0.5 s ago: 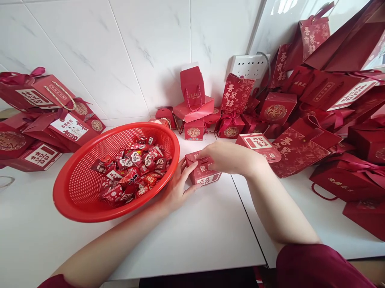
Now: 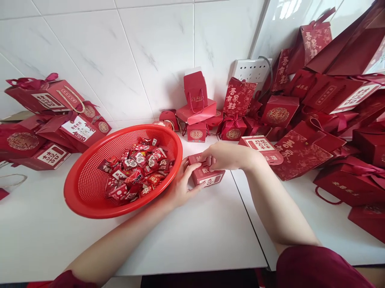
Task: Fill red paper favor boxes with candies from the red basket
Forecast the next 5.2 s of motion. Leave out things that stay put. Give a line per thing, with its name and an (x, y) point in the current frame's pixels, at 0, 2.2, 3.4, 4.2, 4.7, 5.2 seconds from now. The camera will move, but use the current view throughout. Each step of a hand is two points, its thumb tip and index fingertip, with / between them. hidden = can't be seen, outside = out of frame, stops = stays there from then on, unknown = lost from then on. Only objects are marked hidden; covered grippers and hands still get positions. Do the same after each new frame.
red favor box with double-happiness label: (206, 171) (46, 185) stops
red favor box with label and cord handle: (260, 150) (254, 152) (207, 166) (213, 171) (209, 181) hidden
left hand: (203, 184)/(201, 165) (191, 217)/(205, 204) unknown
right hand: (211, 168)/(204, 170) (248, 139)/(254, 133) (203, 148)/(203, 152) (213, 148)/(204, 149) (200, 155)/(198, 158) (239, 192)/(229, 182)

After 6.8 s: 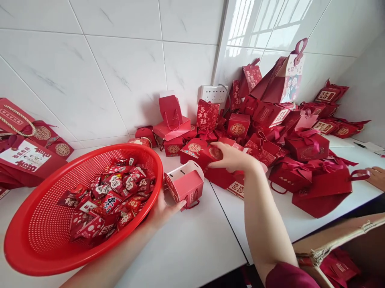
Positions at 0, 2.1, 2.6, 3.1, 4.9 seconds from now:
red favor box with label and cord handle: hidden (187, 184) (185, 186) (191, 193) (188, 185)
red favor box with gold round emblem: (200, 154) (202, 135) stops
red favor box with rounded flap: (229, 146) (191, 111) stops
red favor box with cream label: (230, 179) (218, 154) stops
right hand: (210, 164)/(212, 144) (200, 123)/(193, 122) (195, 175)/(180, 165) (181, 173)/(177, 175) (262, 180)/(288, 182)

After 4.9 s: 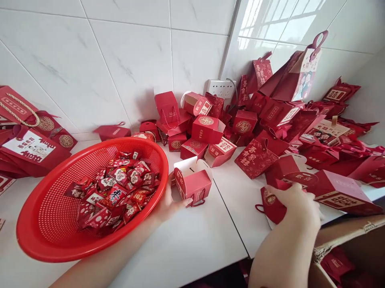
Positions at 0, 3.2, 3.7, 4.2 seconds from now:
red favor box with label and cord handle: (192, 181) (187, 182) (184, 184) (186, 191)
small red box with gold emblem and ribbon: (274, 204) (149, 130) stops
right hand: (266, 178)/(291, 180) (206, 185)/(206, 191) (185, 185)/(182, 190) (155, 190)/(140, 185)

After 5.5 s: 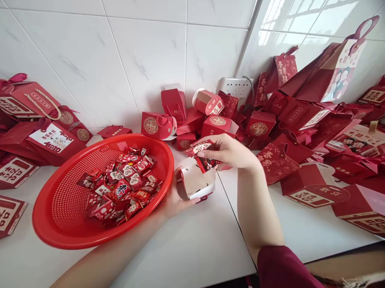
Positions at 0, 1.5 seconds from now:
handful of red wrapped candies: (202, 152) (213, 149)
right hand: (199, 155)/(191, 150) (213, 143)/(228, 150)

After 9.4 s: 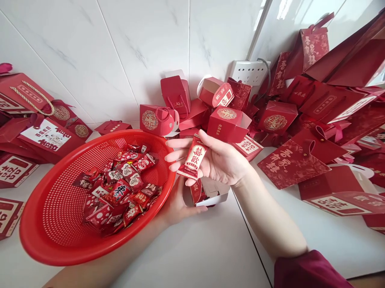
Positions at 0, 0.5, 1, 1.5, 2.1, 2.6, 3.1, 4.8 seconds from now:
red favor box with label and cord handle: hidden hidden (206, 178) (208, 181) (213, 194) (214, 197) (211, 194) outside
handful of red wrapped candies: (193, 158) (200, 160) (208, 173) (205, 184) hidden hidden hidden hidden
right hand: (196, 129)/(168, 146) (199, 131)/(174, 150) (213, 177)/(199, 166) (209, 164)/(197, 148) (213, 167)/(212, 171) (217, 189)/(226, 187) (212, 188)/(207, 171) unknown

